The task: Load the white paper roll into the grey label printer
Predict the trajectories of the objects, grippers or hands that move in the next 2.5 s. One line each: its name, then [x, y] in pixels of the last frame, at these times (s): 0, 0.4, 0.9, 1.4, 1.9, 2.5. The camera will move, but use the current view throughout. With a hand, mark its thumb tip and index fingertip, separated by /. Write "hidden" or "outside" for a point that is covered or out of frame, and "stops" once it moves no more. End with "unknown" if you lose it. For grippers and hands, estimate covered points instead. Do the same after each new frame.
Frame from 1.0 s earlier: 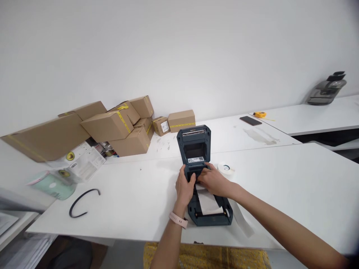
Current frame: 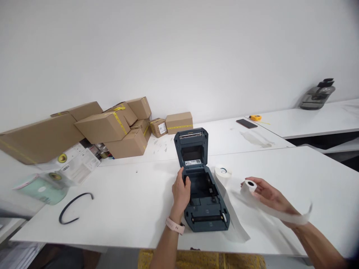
large white paper roll: [223, 175] [223, 175] [224, 174] [217, 171] [198, 187] [197, 186]
small white paper roll: [249, 188] [243, 195] stops
right hand: [252, 191]/[244, 180] [247, 196]/[242, 186] [228, 184]/[216, 169] [224, 183]/[209, 166] [201, 199]/[193, 183] [198, 197]/[188, 179]

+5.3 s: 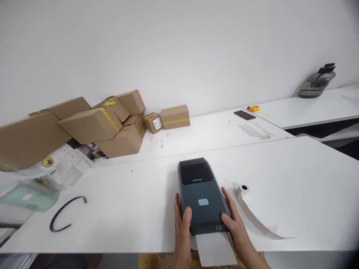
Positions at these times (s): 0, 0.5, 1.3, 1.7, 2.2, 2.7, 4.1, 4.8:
grey label printer: [201, 196] [202, 196] [201, 194] [201, 196] [205, 203] [201, 197] [200, 191] [199, 188]
right hand: [222, 209]/[223, 188] [224, 211]/[223, 190] [235, 207]/[220, 193] [234, 211]/[220, 193] [229, 221]/[216, 211] [205, 220]/[201, 207] [199, 126]/[193, 126] [191, 191]/[188, 175]

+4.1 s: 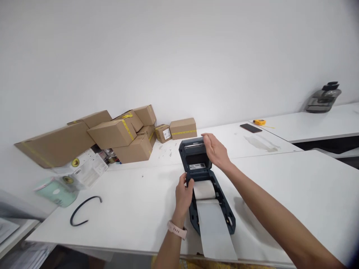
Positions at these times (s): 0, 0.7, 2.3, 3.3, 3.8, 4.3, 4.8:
large white paper roll: [204, 190] [201, 187] [225, 177] hidden [224, 175] stops
small white paper roll: [249, 199] [249, 199] [249, 199] [205, 189] [204, 188] [204, 187] [205, 195]
left hand: [190, 178]/[187, 172] [190, 180]/[182, 168] [190, 179]/[186, 171] [191, 180]/[187, 172] [194, 180]/[192, 175] [193, 188]/[199, 184] [215, 236]/[226, 239]
right hand: [205, 135]/[200, 136] [198, 194]/[196, 180] [225, 184]/[220, 171] [207, 197]/[211, 192] unknown

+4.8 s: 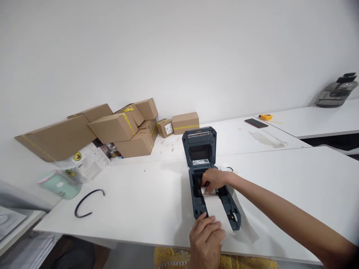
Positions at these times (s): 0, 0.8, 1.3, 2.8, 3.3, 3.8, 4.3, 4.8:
grey label printer: [210, 188] [209, 186] [210, 187] [213, 195] [212, 194] [211, 194] [212, 191] [211, 189]
left hand: [219, 232]/[231, 235] [217, 239]/[225, 239] [216, 237]/[225, 238] [200, 233]/[201, 228] [224, 227]/[229, 251] [193, 227]/[190, 218] [197, 218]/[190, 204] [213, 217]/[207, 200]
right hand: [207, 195]/[205, 191] [206, 119]/[199, 123] [235, 214]/[219, 201] [235, 225]/[235, 202] [236, 224]/[226, 206] [217, 213]/[212, 200] [237, 205]/[236, 183] [218, 137]/[207, 136]

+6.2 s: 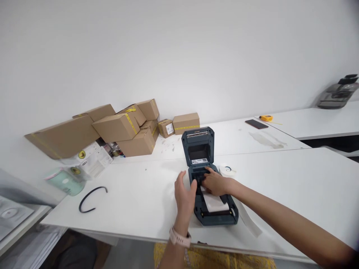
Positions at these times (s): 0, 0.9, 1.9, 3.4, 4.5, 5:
grey label printer: [208, 185] [208, 186] [209, 186] [210, 186] [211, 189] [211, 192]
large white paper roll: [228, 172] [228, 172] [232, 170] [206, 183] [207, 183] hidden
small white paper roll: [206, 190] hidden [245, 189] stops
left hand: [194, 182]/[188, 175] [194, 177]/[191, 167] [195, 176]/[191, 167] [195, 177]/[194, 170] [224, 233]/[224, 236] unknown

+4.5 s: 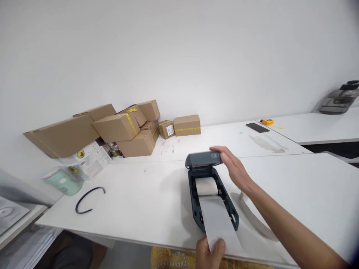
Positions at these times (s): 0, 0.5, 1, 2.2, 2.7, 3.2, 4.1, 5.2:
right hand: [221, 153]/[210, 151] [231, 211]/[223, 209] [230, 207]/[227, 192] [243, 206]/[228, 196] [242, 208]/[232, 199] [214, 213]/[209, 198] [236, 205]/[232, 183] [206, 188]/[197, 176]

